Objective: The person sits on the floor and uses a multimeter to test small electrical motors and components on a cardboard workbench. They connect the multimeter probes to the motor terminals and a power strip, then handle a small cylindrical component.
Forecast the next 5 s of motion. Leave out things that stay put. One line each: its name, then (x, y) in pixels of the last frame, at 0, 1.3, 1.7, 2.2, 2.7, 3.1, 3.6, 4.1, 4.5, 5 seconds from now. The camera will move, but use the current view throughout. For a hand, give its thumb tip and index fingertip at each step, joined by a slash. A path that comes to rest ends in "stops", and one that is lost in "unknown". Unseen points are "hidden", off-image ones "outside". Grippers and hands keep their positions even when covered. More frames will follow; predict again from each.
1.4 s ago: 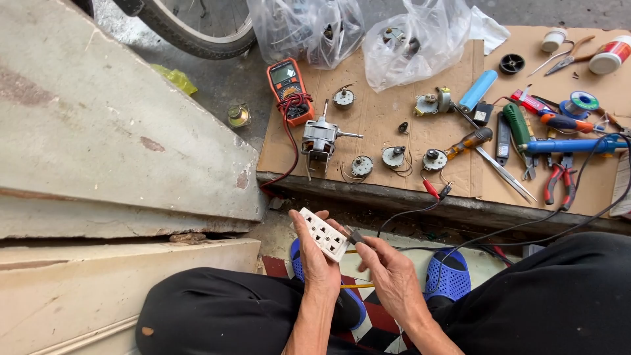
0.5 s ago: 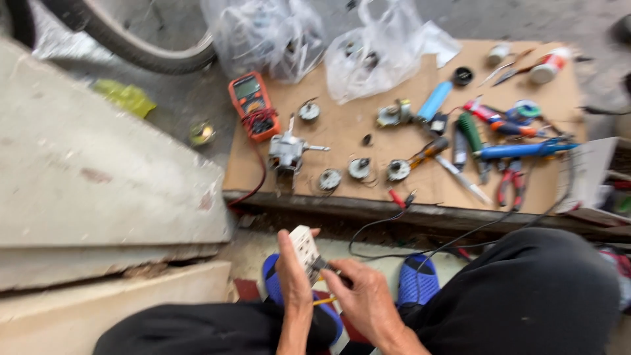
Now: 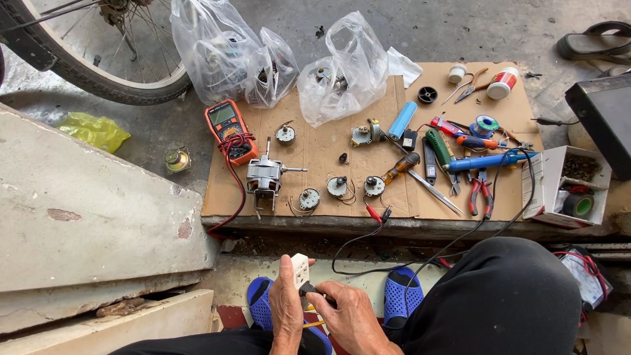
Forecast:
left hand: (283, 260)/(317, 265) (285, 262)/(315, 263) (286, 262)/(317, 264) (272, 299)/(273, 288) (262, 287)/(249, 259) (269, 256)/(315, 267) (273, 258)/(318, 271) stops
right hand: (312, 295)/(315, 304) (312, 297)/(311, 303) (311, 297)/(315, 304) (316, 289)/(318, 295) (316, 285)/(318, 286) (309, 293)/(308, 277) (313, 294)/(316, 291) stops

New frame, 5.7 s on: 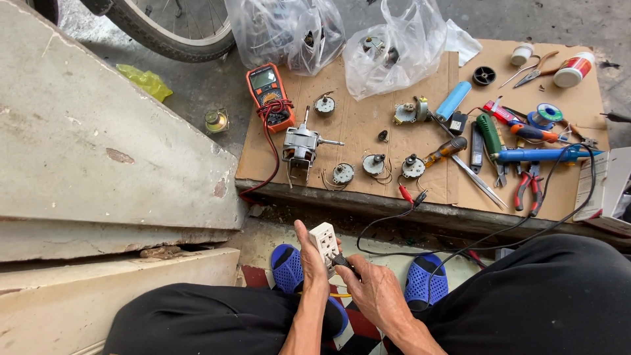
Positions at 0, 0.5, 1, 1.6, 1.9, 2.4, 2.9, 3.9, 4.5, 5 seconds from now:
white power strip: (324, 244) (339, 245) (340, 246) (312, 245) (299, 223) stops
black two-pin plug with cord: (340, 261) (346, 262) (347, 262) (342, 275) (326, 264) stops
red and black alligator clip leads: (412, 197) (412, 197) (412, 197) (412, 197) (412, 197) (417, 207) (414, 209) (378, 243) (374, 232) (368, 229)
small round silver motor: (413, 167) (413, 167) (413, 167) (413, 167) (413, 167) (413, 167) (413, 167) (423, 154) (437, 140) (437, 140)
small round silver motor with black shaft: (374, 164) (374, 164) (374, 164) (374, 164) (374, 164) (374, 164) (374, 164) (374, 164) (386, 172) (389, 174)
left hand: (297, 225)/(337, 237) (317, 224)/(354, 249) (320, 227)/(355, 253) (285, 235)/(313, 249) (362, 210)/(359, 202) (419, 202)/(409, 206) (417, 211)/(408, 214) (375, 233)/(378, 247) (374, 229)/(376, 234) (371, 228)/(369, 230)
right hand: (340, 269)/(348, 273) (346, 269)/(347, 262) (346, 269)/(350, 266) (352, 287)/(370, 298) (424, 208)/(418, 214) (417, 208)/(416, 212) (419, 208)/(411, 218) (422, 151)/(425, 153) (386, 168)/(390, 155) (421, 167)/(412, 171)

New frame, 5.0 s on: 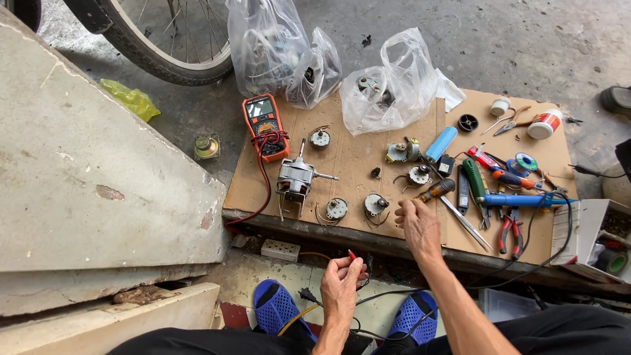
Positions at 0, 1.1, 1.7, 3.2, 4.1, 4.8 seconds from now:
red and black alligator clip leads: (356, 260) (362, 237) (363, 238) (376, 250) (362, 241) (364, 246)
left hand: (359, 259)/(357, 262) (363, 241)/(360, 240) (361, 243)/(360, 241) (390, 263)/(366, 240) (374, 246)/(348, 228) (372, 253)/(365, 240)
right hand: (407, 201)/(398, 204) (367, 234)/(367, 230) (368, 235)/(367, 232) (384, 226)/(386, 228) (373, 237)/(372, 235) (375, 241)/(374, 242)

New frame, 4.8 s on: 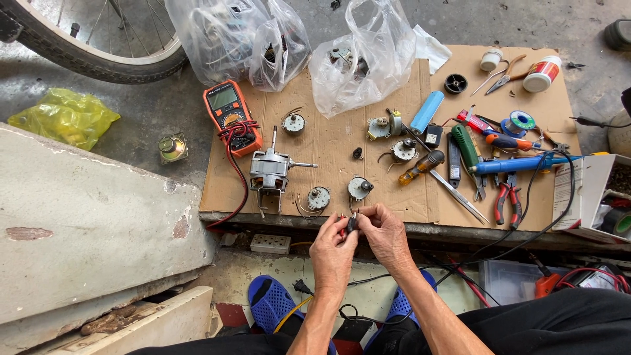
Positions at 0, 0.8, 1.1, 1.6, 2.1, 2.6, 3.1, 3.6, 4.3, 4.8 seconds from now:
left hand: (357, 232)/(349, 219) (349, 228)/(347, 222) (349, 227)/(345, 218) (350, 229)/(346, 219) (346, 228)/(342, 220) (347, 229)/(342, 222) (347, 229)/(342, 223) (350, 229)/(344, 221) (354, 239)/(353, 226) (267, 272)/(264, 258)
right hand: (360, 218)/(359, 219) (359, 222)/(358, 222) (358, 221)/(355, 219) (358, 221)/(356, 217) (356, 221)/(354, 219) (357, 221)/(355, 220) (357, 221)/(355, 221) (359, 221)/(357, 220) (389, 225)/(387, 223) (314, 287)/(322, 278)

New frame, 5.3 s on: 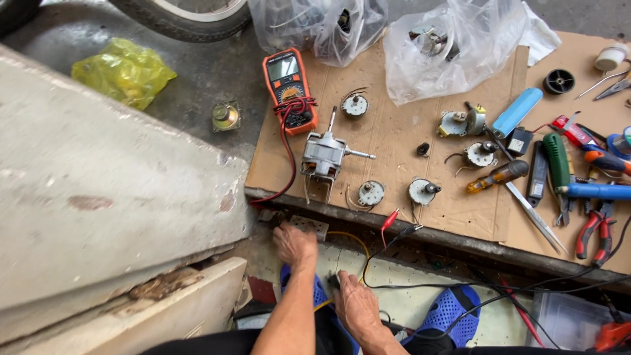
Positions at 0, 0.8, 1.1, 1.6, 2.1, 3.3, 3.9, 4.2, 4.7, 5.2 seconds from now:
white power strip: (310, 228) (310, 251) (336, 303) (355, 345) (362, 327) (341, 302) (352, 309) (363, 305) (363, 304) (351, 301)
black two-pin plug with cord: (334, 282) (375, 284) (400, 318) (380, 350) (370, 333) (371, 317) (367, 318) (368, 312) (368, 312) (370, 319)
left hand: (309, 234)/(287, 226) (301, 232)/(289, 224) (331, 244)/(318, 219) (298, 256)/(349, 241) (322, 254)/(364, 248) (295, 237)/(342, 235) (313, 240)/(361, 239) (324, 240)/(370, 246) (329, 243)/(373, 251) (313, 238)/(357, 239)
right hand: (335, 291)/(339, 278) (369, 275)/(368, 269) (382, 289)/(376, 276) (361, 306)/(361, 288) (357, 299)/(359, 296) (355, 295)/(364, 294) (357, 297)/(359, 287) (355, 292)/(363, 290) (356, 291)/(363, 282) (357, 297)/(367, 299)

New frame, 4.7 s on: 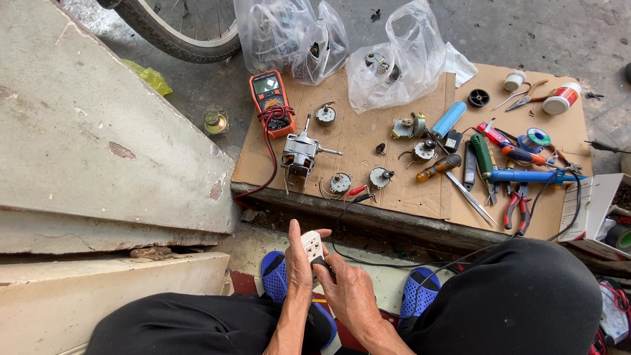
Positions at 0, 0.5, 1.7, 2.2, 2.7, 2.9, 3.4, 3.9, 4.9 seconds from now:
left hand: (292, 223)/(332, 234) (278, 220)/(318, 224) (290, 223)/(328, 234) (291, 225)/(330, 237) (290, 227)/(329, 238) (290, 227)/(330, 238) (289, 228)/(329, 238) (290, 228)/(329, 237) (286, 229)/(323, 236)
right hand: (317, 269)/(325, 263) (318, 273)/(327, 275) (313, 270)/(322, 265) (315, 271)/(325, 269) (315, 273)/(325, 270) (315, 273)/(326, 270) (316, 273)/(327, 269) (317, 272)/(326, 265) (315, 269)/(318, 249)

